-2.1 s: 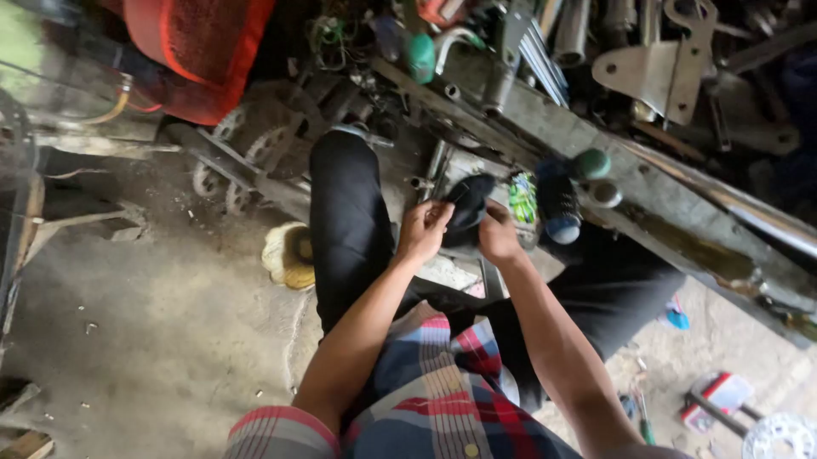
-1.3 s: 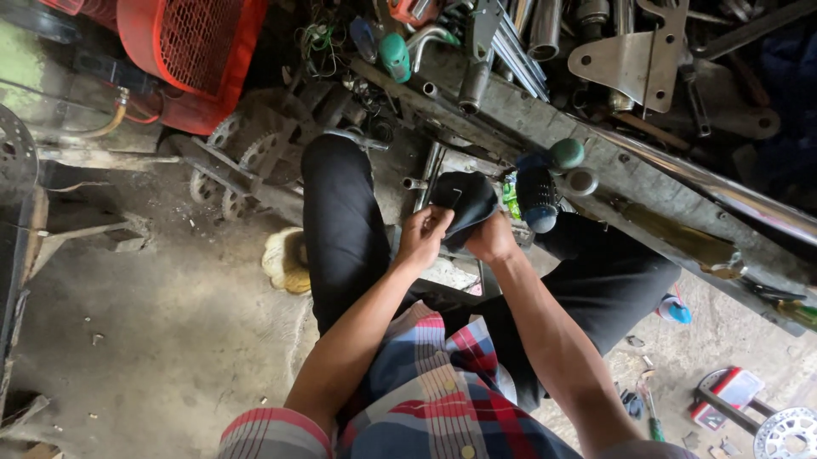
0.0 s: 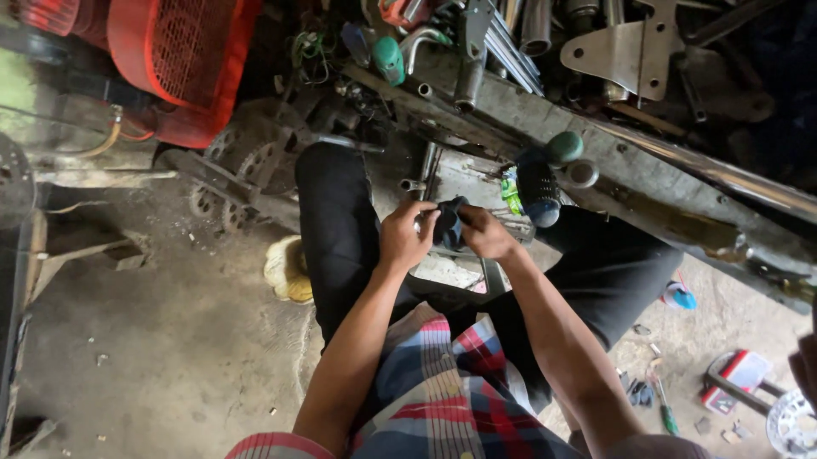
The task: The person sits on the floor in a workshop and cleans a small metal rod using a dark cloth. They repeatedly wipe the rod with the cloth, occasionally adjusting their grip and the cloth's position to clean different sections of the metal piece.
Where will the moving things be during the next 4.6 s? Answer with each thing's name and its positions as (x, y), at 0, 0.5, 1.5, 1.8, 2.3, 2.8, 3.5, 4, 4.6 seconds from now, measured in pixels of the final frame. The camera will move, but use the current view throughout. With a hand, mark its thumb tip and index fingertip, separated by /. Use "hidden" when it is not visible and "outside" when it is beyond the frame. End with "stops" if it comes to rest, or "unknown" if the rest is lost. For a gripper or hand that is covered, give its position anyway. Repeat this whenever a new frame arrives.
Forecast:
dark cloth: (448, 222) (463, 226) (464, 219) (474, 240) (486, 225) (488, 234) (490, 231) (504, 233) (483, 237)
small metal rod: hidden hidden hidden hidden hidden (456, 218) (464, 203) (453, 204) (441, 225)
left hand: (436, 211)/(432, 205) (446, 213)/(445, 205) (438, 206)/(436, 201) (455, 225)/(453, 216) (466, 212)/(463, 209) (472, 223)/(474, 217) (463, 205)/(473, 208) (460, 210)/(468, 207) (459, 238)/(458, 228)
right hand: (453, 222)/(446, 224) (473, 206)/(460, 207) (487, 203)/(475, 200) (492, 217)/(478, 212) (482, 242)/(485, 233) (499, 234)/(495, 229) (494, 232)/(487, 227) (522, 223)/(513, 212) (510, 227)/(485, 215)

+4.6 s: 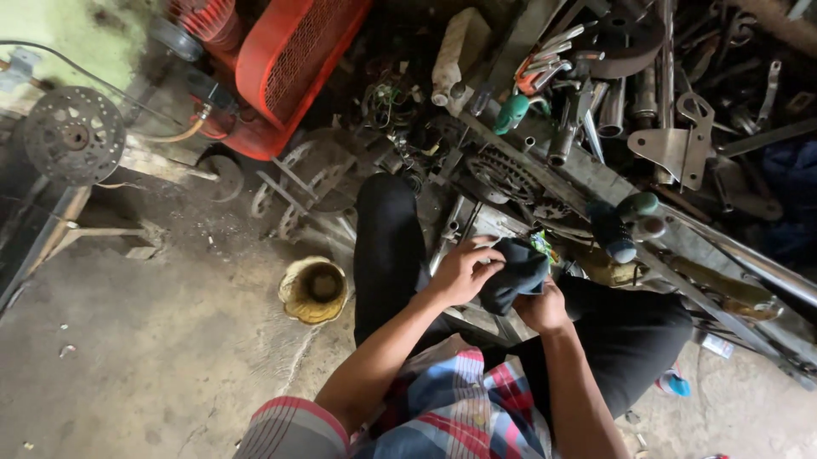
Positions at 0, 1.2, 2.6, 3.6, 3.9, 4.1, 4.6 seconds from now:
dark cloth: (514, 273) (495, 264) (483, 265) (470, 261) (476, 259) stops
small metal rod: (486, 250) (470, 264) (467, 267) (433, 238) (452, 245) (456, 243) (456, 236)
left hand: (500, 264)/(500, 256) (485, 271)/(485, 267) (475, 280)/(478, 261) (433, 236)/(433, 229) (451, 249)/(452, 244) (453, 248)/(454, 241) (447, 234)/(451, 232)
right hand: (534, 273)/(514, 258) (495, 259)/(482, 252) (488, 256)/(474, 258) (474, 267)/(468, 257) (477, 259)/(465, 253) (482, 254)/(466, 249) (482, 258)/(468, 247)

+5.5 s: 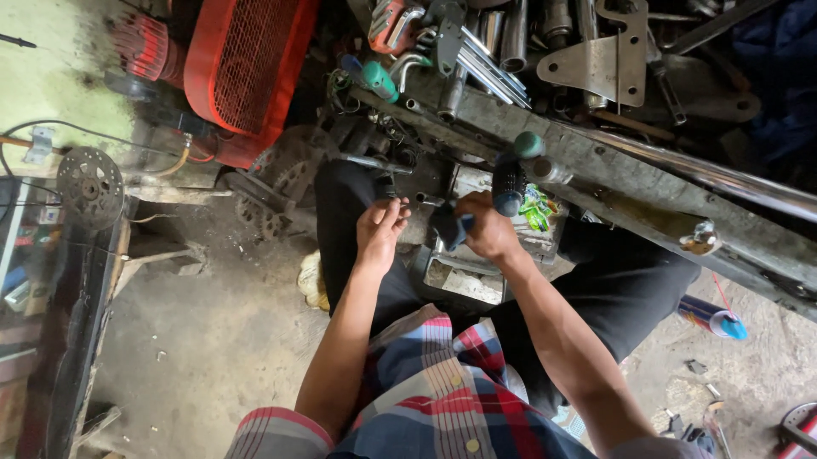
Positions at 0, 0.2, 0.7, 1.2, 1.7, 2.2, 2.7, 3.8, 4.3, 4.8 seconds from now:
dark cloth: (448, 226) (445, 233) (469, 233) (467, 215) (441, 232) (449, 227) (441, 239) (450, 225) (446, 209) (442, 221)
left hand: (395, 203)/(399, 204) (416, 218)/(421, 214) (404, 203)/(403, 210) (423, 214)/(424, 213) (422, 211)/(421, 216) (440, 227)/(434, 232) (442, 213)/(439, 206) (433, 222)/(434, 221) (437, 222)/(435, 223) (426, 216)/(426, 213)
right hand: (461, 229)/(456, 213) (460, 236)/(459, 226) (467, 223)/(473, 220) (485, 200)/(486, 193) (450, 231)/(442, 227) (450, 224)/(454, 214) (439, 250)/(441, 216) (453, 214)/(448, 209) (451, 212)/(454, 202) (448, 212)/(448, 210)

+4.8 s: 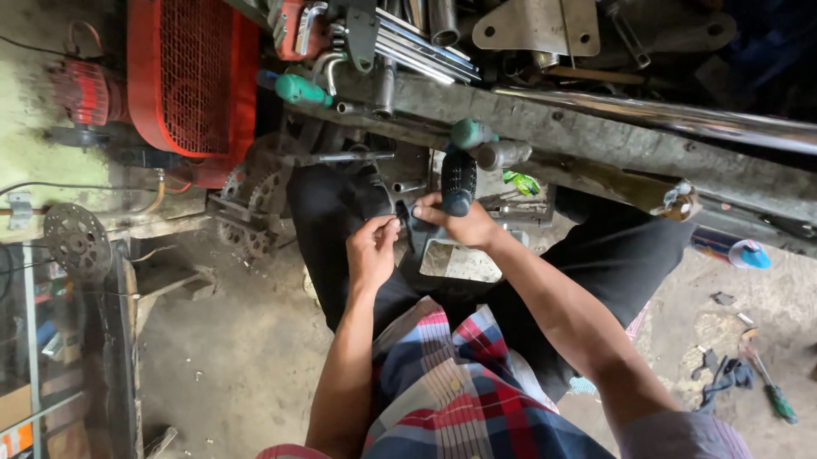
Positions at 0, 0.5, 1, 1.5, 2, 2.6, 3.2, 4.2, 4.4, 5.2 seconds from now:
dark cloth: (414, 223) (416, 207) (415, 203) (412, 207) (419, 212) (420, 228) (418, 234) (419, 250) (415, 256) (416, 245)
left hand: (395, 222)/(396, 218) (391, 218)/(394, 213) (391, 219)/(400, 212) (409, 217)/(403, 218) (417, 219)/(409, 216) (407, 226)/(402, 218) (402, 226)/(399, 223) (407, 234)/(401, 235) (411, 234)/(412, 235) (403, 238)/(405, 230)
right hand: (417, 214)/(419, 210) (430, 197)/(423, 193) (432, 194)/(425, 188) (423, 210)/(411, 203) (426, 204)/(416, 197) (418, 220)/(410, 223) (420, 219)/(412, 225) (419, 251)/(413, 246) (417, 255)/(415, 248) (417, 233)/(417, 237)

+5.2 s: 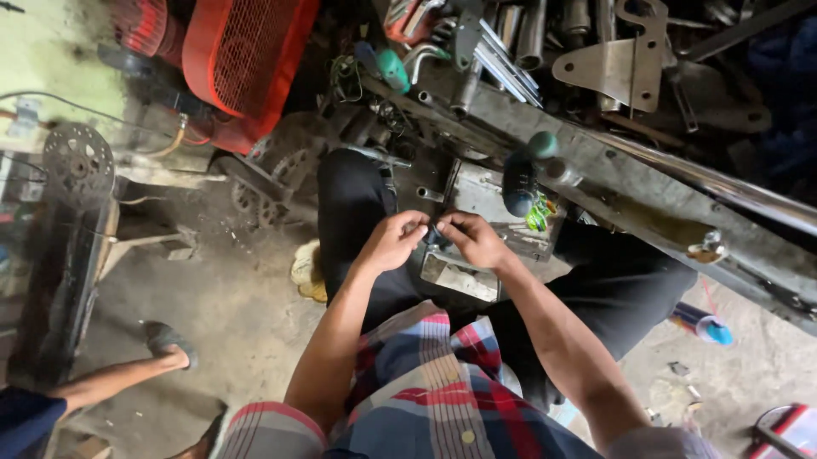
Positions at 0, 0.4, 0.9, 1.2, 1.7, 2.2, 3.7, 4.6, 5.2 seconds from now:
dark cloth: (435, 238) (437, 237) (441, 233) (443, 235) (442, 230) (446, 229) (445, 224) (476, 236) (506, 248)
small metal rod: (429, 224) (429, 222) (421, 219) (431, 216) (431, 209) (432, 207) (429, 206) (458, 234) (478, 254)
left hand: (426, 229)/(428, 223) (429, 224)/(422, 215) (426, 224)/(414, 212) (439, 220)/(438, 226) (426, 209)/(431, 215) (425, 207)/(428, 214) (421, 201)/(424, 201) (460, 263)/(462, 253) (482, 261)/(492, 250)
right hand: (440, 227)/(437, 232) (440, 227)/(435, 230) (440, 226)/(439, 219) (445, 223)/(445, 211) (443, 218)/(443, 211) (449, 217)/(441, 222) (444, 214)/(441, 208) (480, 226)/(477, 223) (521, 240)/(511, 232)

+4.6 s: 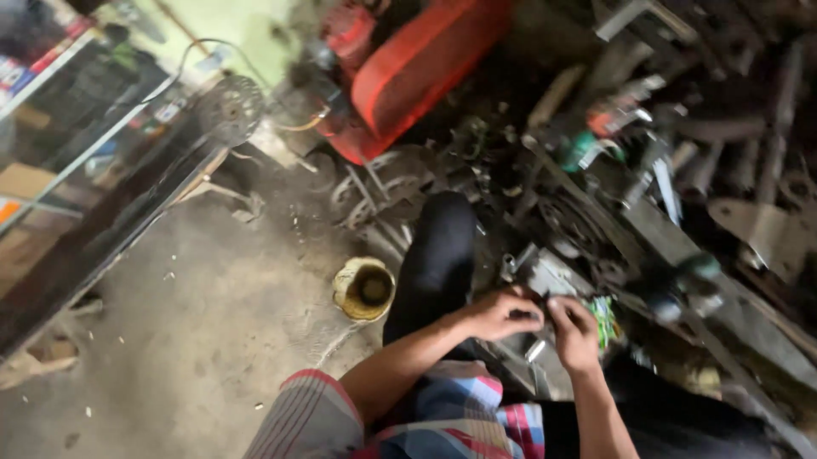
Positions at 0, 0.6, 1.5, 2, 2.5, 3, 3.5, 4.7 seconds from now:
dark cloth: (544, 312) (568, 337) (591, 361) (582, 371) (558, 345) (567, 331) (572, 326) (574, 321)
small metal rod: (535, 303) (547, 329) (577, 342) (595, 350) (590, 320) (585, 288) (564, 288) (549, 278)
left hand: (538, 329)/(541, 321) (554, 337)/(559, 331) (564, 354)/(574, 351) (589, 365)/(601, 361) (591, 319)/(594, 313) (594, 298)/(596, 291) (571, 298)/(573, 292) (547, 278)/(548, 280)
right hand: (552, 306)/(549, 301) (587, 335)/(580, 324) (610, 343)/(624, 344) (596, 362)/(587, 346) (543, 347)/(550, 322) (563, 331)/(551, 322) (574, 324)/(566, 319) (581, 324)/(574, 318)

